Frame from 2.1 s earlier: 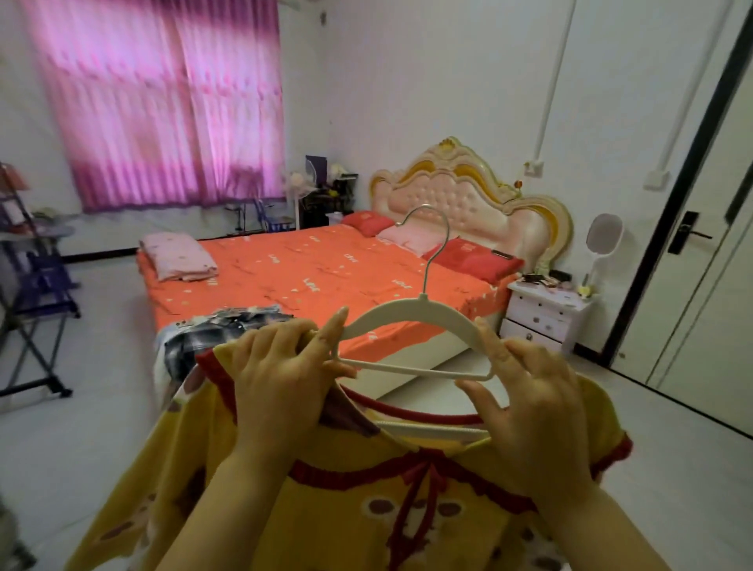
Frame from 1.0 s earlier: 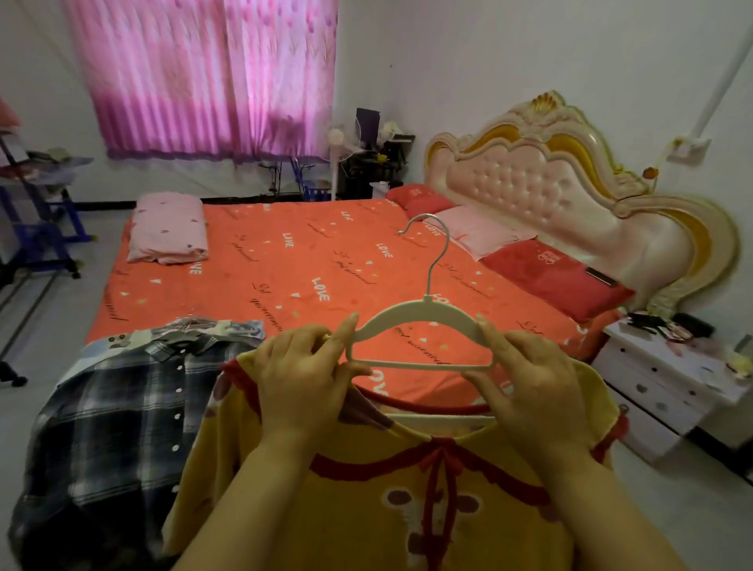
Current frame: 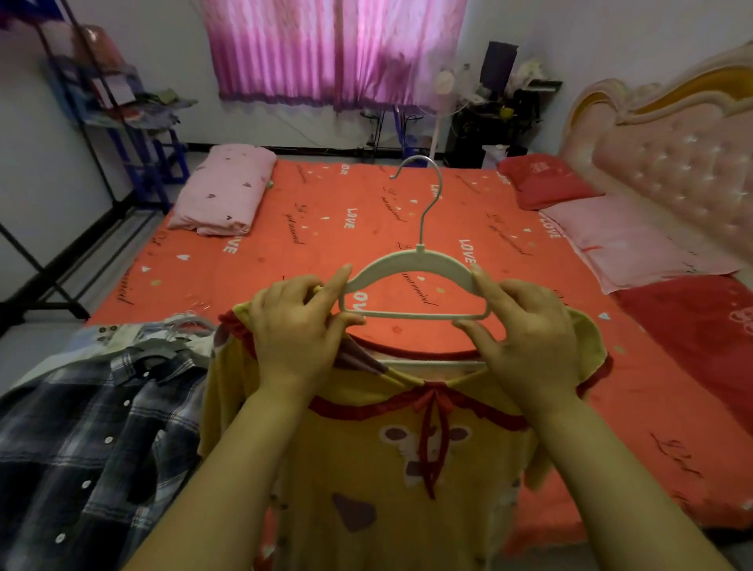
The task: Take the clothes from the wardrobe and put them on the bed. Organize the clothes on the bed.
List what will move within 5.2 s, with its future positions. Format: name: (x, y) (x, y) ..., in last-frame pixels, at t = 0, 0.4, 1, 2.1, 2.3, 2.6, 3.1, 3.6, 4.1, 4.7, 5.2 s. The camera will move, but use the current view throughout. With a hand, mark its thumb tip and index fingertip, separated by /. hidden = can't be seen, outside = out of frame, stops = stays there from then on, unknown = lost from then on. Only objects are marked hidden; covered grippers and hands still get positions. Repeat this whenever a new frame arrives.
yellow cartoon-print nightdress on hanger: (406, 506) (386, 379) (382, 350) (363, 418) stops
black plaid shirt on hanger: (94, 471) (94, 471) (94, 471) (94, 471) (94, 471) (94, 471) (94, 471) (94, 471) (123, 470) (109, 433) (48, 469)
left hand: (360, 314)/(342, 273) (349, 259)/(340, 234) (350, 276)/(343, 254) (330, 330)/(318, 316) (317, 332)/(302, 317) (263, 350)/(247, 337) (107, 391)/(98, 372) (80, 386)/(79, 369) (116, 377)/(112, 363) (85, 356)/(81, 326) (10, 390)/(32, 366)
right hand: (462, 315)/(480, 265) (420, 261)/(429, 226) (396, 274)/(399, 249) (362, 326)/(363, 312) (348, 327)/(347, 310) (311, 339)/(311, 321) (189, 383)/(196, 363) (148, 369)/(158, 354) (161, 355)/(170, 345) (111, 340)/(110, 331) (50, 395)/(50, 370)

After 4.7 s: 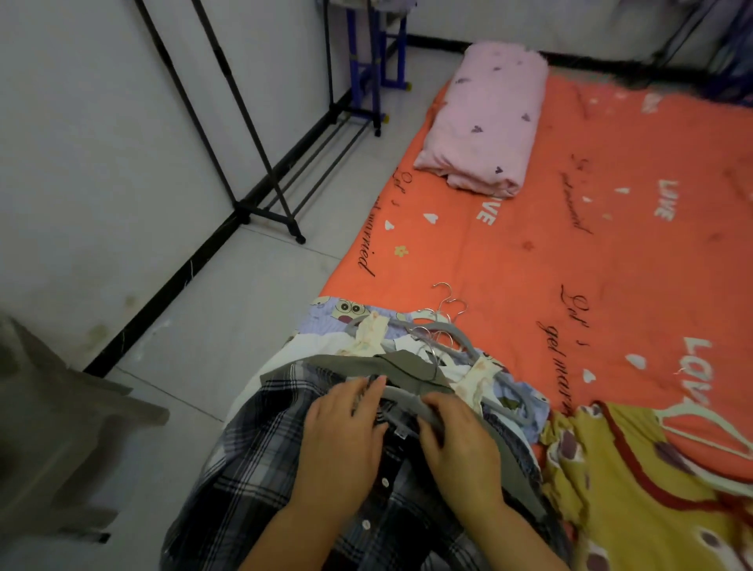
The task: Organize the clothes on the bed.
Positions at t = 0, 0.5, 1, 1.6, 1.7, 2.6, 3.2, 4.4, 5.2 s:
black plaid shirt on hanger: (371, 518) outside hidden hidden hidden hidden hidden outside outside
left hand: (385, 446)/(383, 388) outside unknown
right hand: (416, 421)/(416, 404) outside unknown

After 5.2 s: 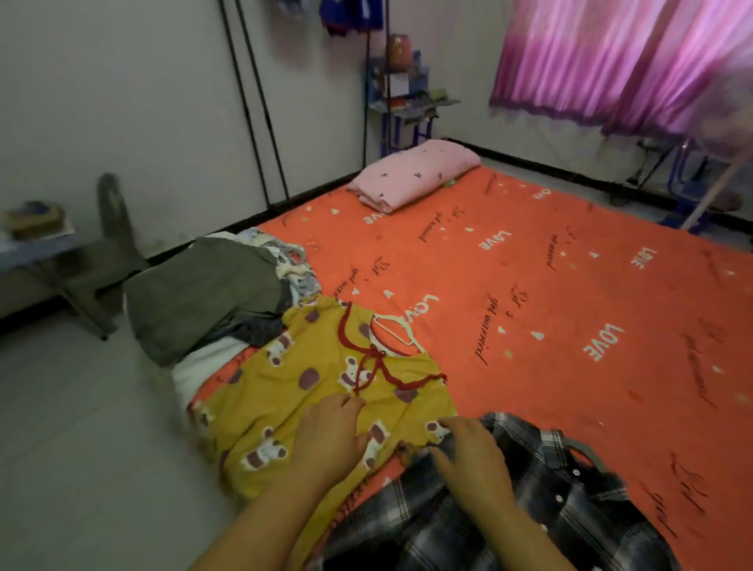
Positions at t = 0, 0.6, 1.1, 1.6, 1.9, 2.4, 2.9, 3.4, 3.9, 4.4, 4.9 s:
olive green collared shirt on hanger: (200, 294) (200, 294) (200, 294) (200, 294) (200, 294) (200, 294) (200, 294) (228, 282) (201, 252) (128, 267) (58, 402)
left hand: (376, 423)/(368, 389) (73, 387)/(80, 367) (62, 308)/(70, 291) (116, 245)/(125, 234) (129, 222)/(142, 215) (184, 219)/(197, 212) (244, 243)/(255, 235) (253, 257)/(263, 244) (227, 233)/(243, 220) (145, 237)/(171, 212) (73, 350)/(107, 313)
right hand: (426, 440)/(434, 412) (176, 393)/(197, 367) (147, 312)/(165, 297) (168, 255)/(186, 246) (164, 241)/(184, 236) (209, 236)/(225, 234) (257, 258)/(276, 256) (257, 264)/(278, 258) (227, 244)/(252, 235) (137, 250)/(163, 229) (3, 378)/outside

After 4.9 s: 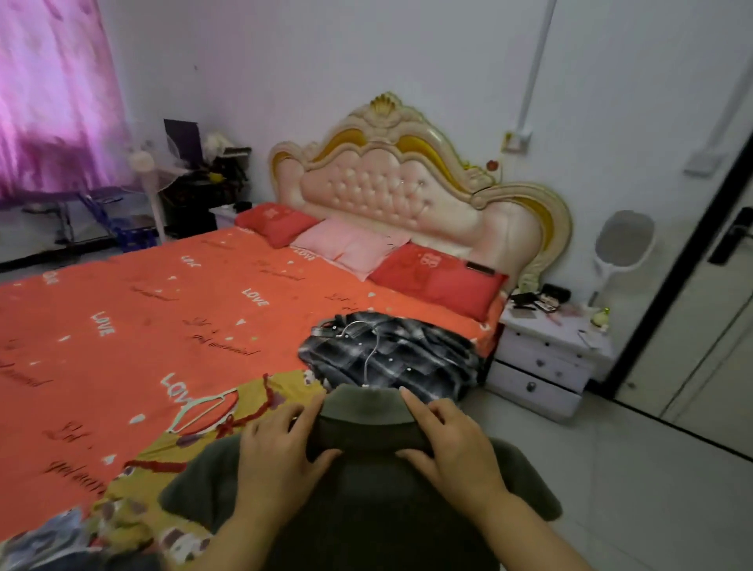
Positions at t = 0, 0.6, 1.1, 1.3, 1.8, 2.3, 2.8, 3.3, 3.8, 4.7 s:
olive green collared shirt on hanger: (371, 524) (505, 378) (511, 308) (507, 292) (481, 271) (454, 263) (424, 279) (426, 293) (426, 293) hidden
left hand: (335, 476)/(317, 407) (487, 326)/(466, 297) (486, 269)/(474, 257) (480, 261)/(469, 251) (458, 250)/(446, 245) (431, 247)/(420, 243) (398, 270)/(384, 265) (408, 284)/(393, 282) (411, 269)/(395, 265) (453, 387)/(433, 397)
right hand: (394, 446)/(404, 379) (522, 326)/(522, 288) (522, 274)/(520, 245) (513, 263)/(507, 239) (482, 251)/(472, 230) (451, 244)/(439, 229) (410, 262)/(399, 251) (415, 279)/(405, 272) (418, 267)/(404, 261) (435, 366)/(405, 359)

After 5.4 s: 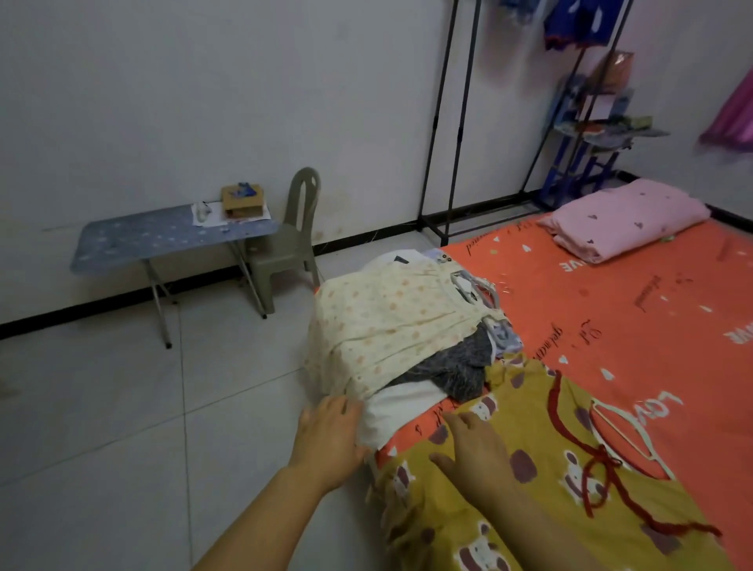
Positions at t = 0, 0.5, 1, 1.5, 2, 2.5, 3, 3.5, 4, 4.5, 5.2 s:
cream patterned sleeveless dress on hanger: (394, 324) (394, 324) (394, 324) (394, 324) (394, 324) (424, 339) (421, 332) (423, 327) (427, 286) (397, 260) (320, 348)
left hand: (371, 433)/(364, 399) (341, 313)/(345, 291) (376, 261)/(381, 248) (409, 248)/(417, 242) (437, 266)/(445, 263) (461, 287)/(467, 285) (454, 284)/(453, 283) (445, 282)/(456, 272) (466, 239)/(479, 227) (450, 218)/(472, 202) (411, 285)/(434, 267)
right hand: (425, 448)/(440, 405) (376, 333)/(400, 314) (398, 276)/(419, 268) (422, 258)/(444, 258) (457, 281)/(473, 283) (479, 302)/(495, 299) (477, 296)/(488, 294) (490, 299)/(502, 293) (480, 263)/(499, 249) (471, 253)/(497, 213) (434, 385)/(479, 336)

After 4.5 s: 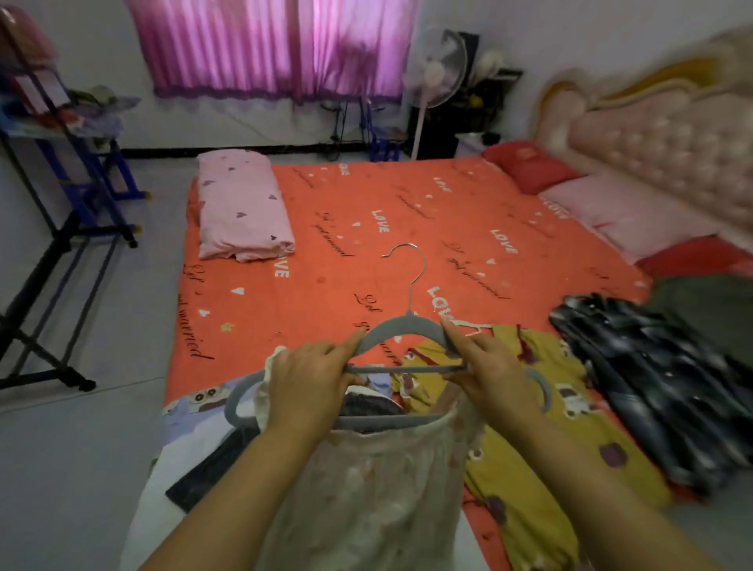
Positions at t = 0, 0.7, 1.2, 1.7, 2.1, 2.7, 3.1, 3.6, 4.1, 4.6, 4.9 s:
cream patterned sleeveless dress on hanger: (371, 512) outside outside (732, 463) (624, 393) (513, 371) (502, 404) (497, 407) stops
left hand: (352, 373)/(360, 326) outside outside (702, 307)/(705, 270) (590, 279)/(584, 253) (468, 302)/(460, 285) (456, 343)/(445, 331) (467, 341)/(450, 333) (401, 397)/(377, 382) (298, 454)/(279, 430) (290, 452)/(273, 430)
right hand: (448, 375)/(441, 311) outside outside outside (635, 287)/(629, 249) (504, 303)/(494, 284) (485, 336)/(476, 326) (492, 343)/(480, 329) (440, 388)/(425, 366) (357, 446)/(347, 417) (344, 434)/(339, 408)

